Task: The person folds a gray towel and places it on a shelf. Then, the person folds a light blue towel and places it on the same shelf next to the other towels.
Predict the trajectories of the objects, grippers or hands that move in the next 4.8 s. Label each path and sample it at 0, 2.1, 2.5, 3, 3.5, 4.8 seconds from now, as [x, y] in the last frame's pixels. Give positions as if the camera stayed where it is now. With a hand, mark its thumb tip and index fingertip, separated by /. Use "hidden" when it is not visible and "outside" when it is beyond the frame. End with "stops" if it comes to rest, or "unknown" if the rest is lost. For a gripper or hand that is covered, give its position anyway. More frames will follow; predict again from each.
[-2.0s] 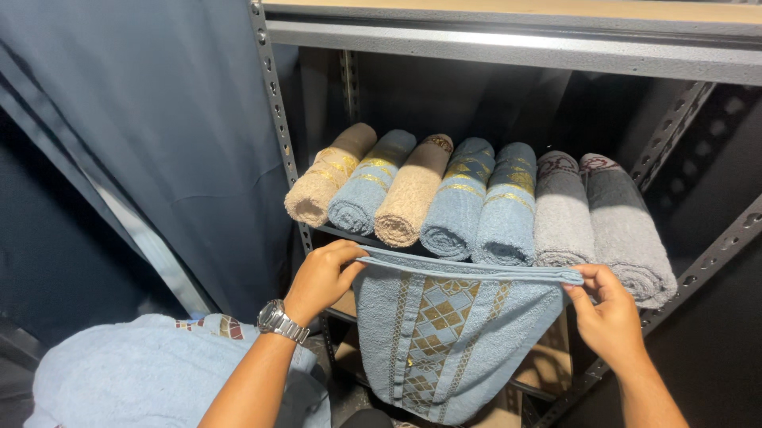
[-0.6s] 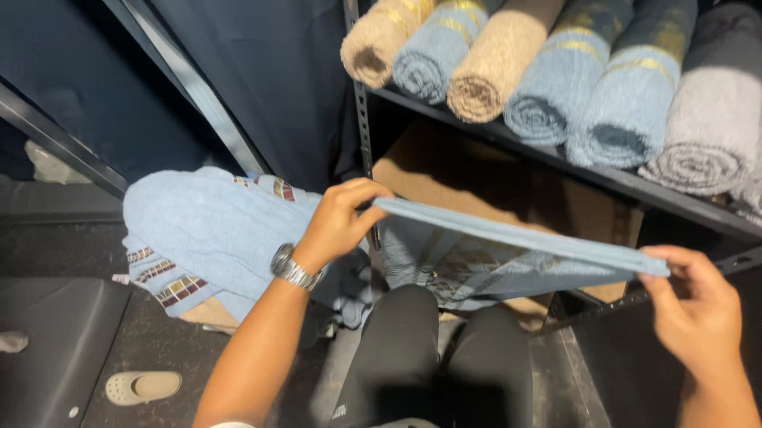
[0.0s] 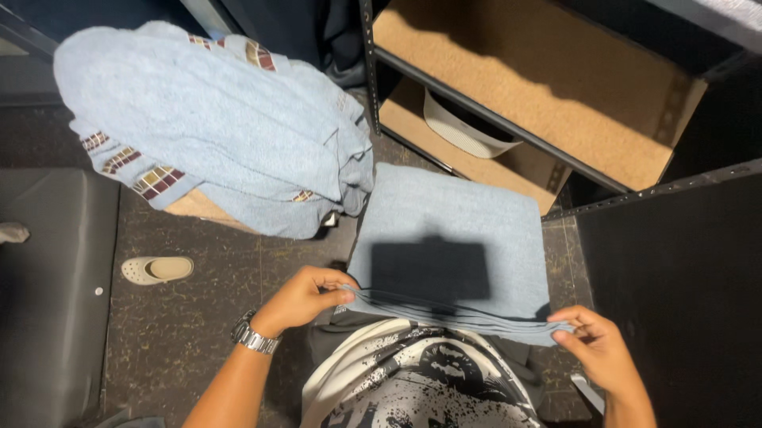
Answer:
left hand: [355, 301]/[359, 300] [505, 403]/[531, 404] [375, 348]/[378, 331] [352, 328]/[358, 317] [349, 300]/[349, 304] [388, 319]/[377, 309]
right hand: [555, 342]/[550, 329] [526, 366]/[525, 361] [527, 383]/[520, 363] [529, 353]/[526, 338] [542, 311]/[537, 308] [521, 348]/[519, 353]

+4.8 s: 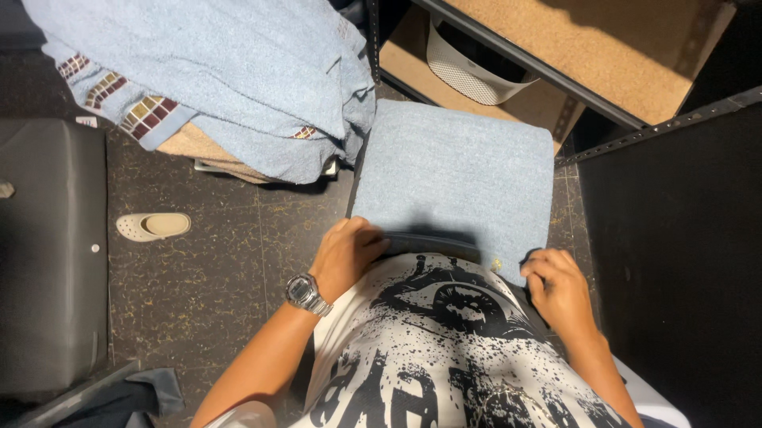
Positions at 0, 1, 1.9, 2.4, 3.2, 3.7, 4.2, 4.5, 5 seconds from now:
light blue towel with gold diamond pattern: [455, 190] [460, 184] [463, 181] [464, 178] [461, 178] [463, 174] stops
left hand: [396, 250]/[385, 240] [378, 227]/[384, 217] [379, 230]/[381, 221] [379, 205]/[380, 208] [399, 237]/[403, 224] [407, 215]/[408, 206] [411, 177]/[397, 184] [411, 175]/[400, 178] [420, 212]/[419, 205]
right hand: [528, 279]/[526, 283] [534, 267]/[536, 263] [546, 258]/[541, 249] [539, 239]/[537, 244] [533, 253]/[520, 245] [511, 246]/[518, 230] [525, 201]/[534, 225] [517, 205]/[524, 215] [514, 239]/[515, 219]

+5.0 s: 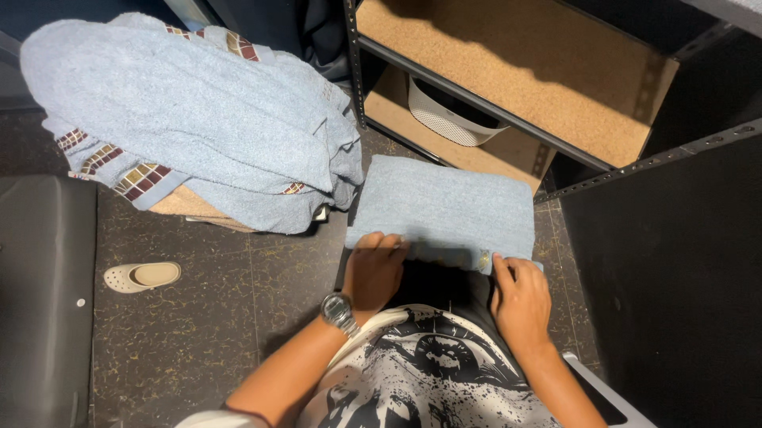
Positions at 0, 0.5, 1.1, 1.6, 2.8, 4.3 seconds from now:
light blue towel with gold diamond pattern: [445, 224] [443, 219] [458, 172] [462, 207] [449, 230] [453, 217]
left hand: [406, 264]/[405, 256] [424, 279]/[408, 229] [421, 171]/[425, 162] [411, 212]/[415, 203] [422, 294]/[406, 251] [421, 246]/[410, 225]
right hand: [498, 286]/[497, 266] [467, 275]/[496, 244] [519, 194]/[536, 187] [519, 239]/[535, 227] [477, 307]/[501, 271] [480, 263]/[501, 237]

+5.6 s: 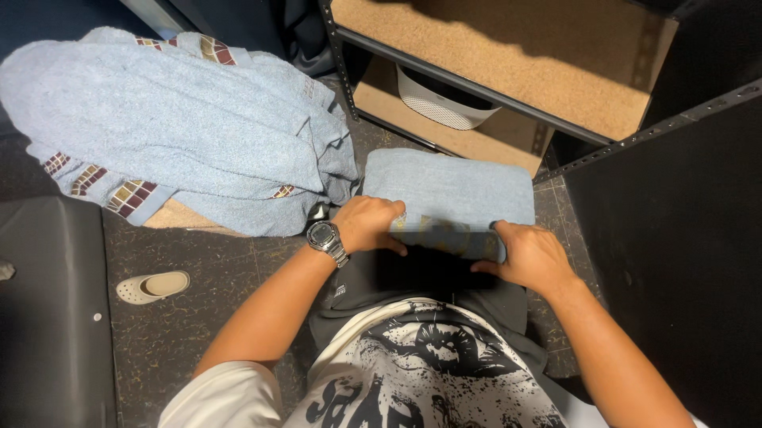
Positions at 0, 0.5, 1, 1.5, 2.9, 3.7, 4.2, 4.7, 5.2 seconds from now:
light blue towel with gold diamond pattern: [448, 214] [446, 216] [446, 207] [445, 197] [451, 198] [444, 225] [441, 221] [444, 209] [445, 198]
left hand: [404, 259]/[398, 224] [404, 247]/[406, 230] [423, 237]/[399, 212] [417, 191]/[396, 198] [437, 207]/[404, 196] [416, 262]/[405, 252] [419, 256]/[402, 220] [419, 215]/[397, 183] [419, 172]/[401, 147]
right hand: [478, 276]/[504, 251] [483, 269]/[502, 252] [477, 253]/[498, 224] [484, 199]/[500, 213] [483, 229]/[510, 227] [485, 290]/[499, 265] [467, 279]/[496, 238] [477, 227]/[503, 204] [489, 188]/[507, 171]

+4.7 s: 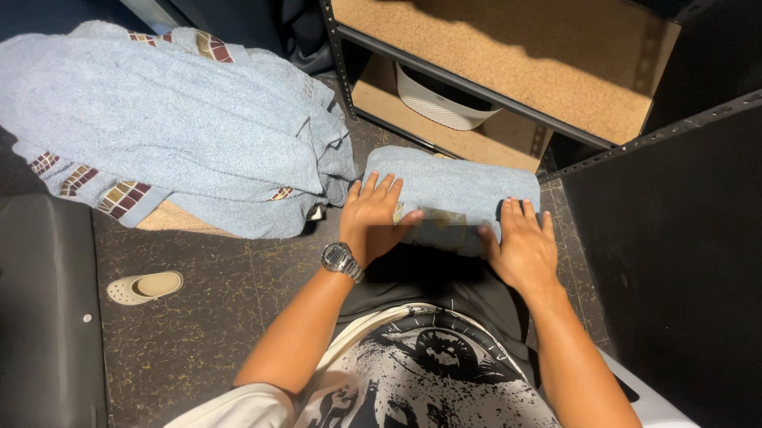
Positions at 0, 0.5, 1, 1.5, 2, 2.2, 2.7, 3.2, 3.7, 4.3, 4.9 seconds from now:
light blue towel with gold diamond pattern: [448, 214] [449, 203] [453, 198] [463, 171] [467, 168] [458, 206] [455, 229] [446, 228] [457, 204] [456, 208] [453, 210]
left hand: [423, 220]/[400, 187] [422, 176]/[404, 150] [436, 186]/[409, 184] [422, 173]/[438, 141] [418, 155]/[434, 143] [411, 205]/[420, 199] [420, 270]/[421, 233] [435, 277]/[419, 231] [447, 193]/[414, 195] [441, 225]/[419, 206] [414, 250]/[417, 194]
right hand: [481, 233]/[507, 209] [493, 192]/[510, 176] [489, 204]/[511, 216] [509, 212]/[513, 169] [527, 179]/[524, 160] [514, 252]/[509, 215] [486, 297]/[502, 249] [475, 282]/[503, 244] [492, 208]/[501, 219] [503, 236]/[515, 232] [484, 266]/[513, 221]

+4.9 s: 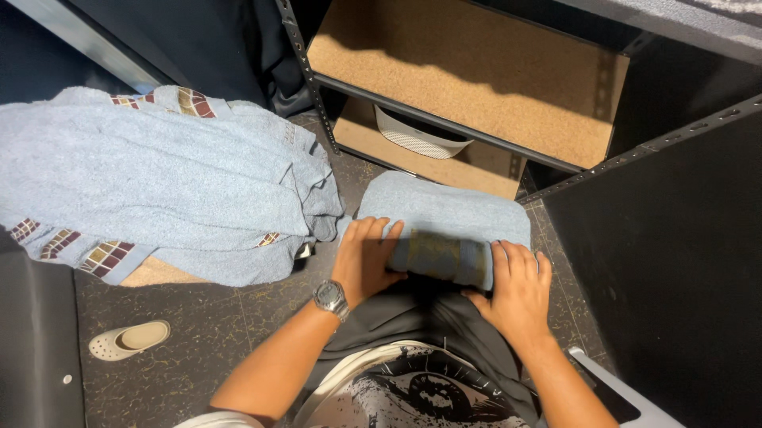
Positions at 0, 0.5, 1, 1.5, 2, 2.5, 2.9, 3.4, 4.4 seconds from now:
light blue towel with gold diamond pattern: [438, 244] [467, 144] [436, 241] [436, 263] [431, 262] [432, 258] [431, 245] [433, 237] [433, 239]
left hand: [404, 285]/[402, 230] [402, 157]/[419, 115] [390, 261]/[396, 237] [403, 314]/[385, 273] [409, 304]/[400, 280] [419, 290]/[401, 254] [422, 249]/[391, 241] [421, 234]/[393, 227] [421, 255]/[392, 229]
right hand: [473, 296]/[496, 251] [526, 162]/[545, 131] [504, 265]/[495, 244] [494, 321]/[491, 278] [473, 306]/[495, 283] [469, 297]/[491, 258] [476, 256]/[489, 249] [477, 241]/[495, 240] [470, 269]/[500, 234]

